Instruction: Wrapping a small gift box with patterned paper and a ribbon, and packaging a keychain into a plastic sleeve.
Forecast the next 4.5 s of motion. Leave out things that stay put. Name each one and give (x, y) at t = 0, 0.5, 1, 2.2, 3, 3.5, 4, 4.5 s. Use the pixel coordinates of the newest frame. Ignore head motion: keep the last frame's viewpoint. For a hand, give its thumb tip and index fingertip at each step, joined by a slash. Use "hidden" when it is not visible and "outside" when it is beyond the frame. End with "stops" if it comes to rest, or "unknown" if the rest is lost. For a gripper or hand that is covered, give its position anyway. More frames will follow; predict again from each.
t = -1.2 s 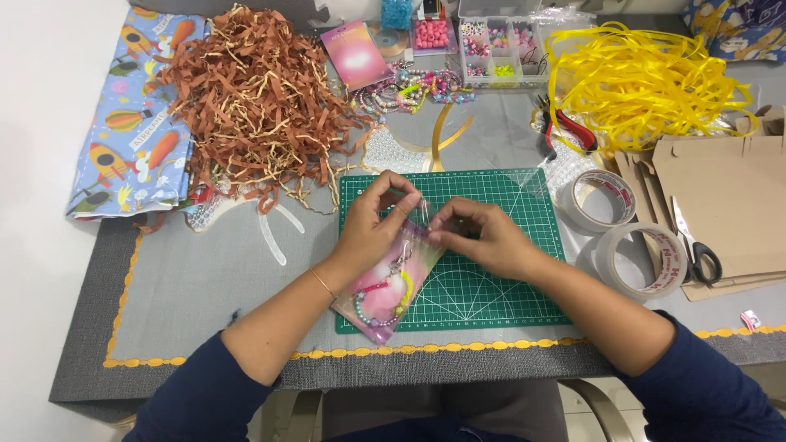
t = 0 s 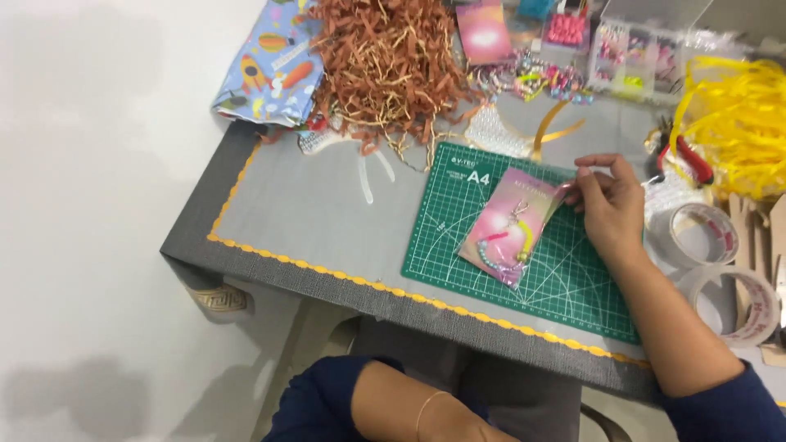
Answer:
beaded keychain on pink card in plastic sleeve: (511, 227) (515, 225) (513, 227) (516, 216) (545, 179) (529, 112) (531, 95) (544, 98)
right hand: (581, 167)/(578, 165) (583, 166)/(578, 165) (582, 167)/(580, 165) (580, 175)/(563, 176) (584, 145)/(580, 134) (556, 80)/(562, 85) (540, 76)/(559, 69) (596, 239)/(619, 205)

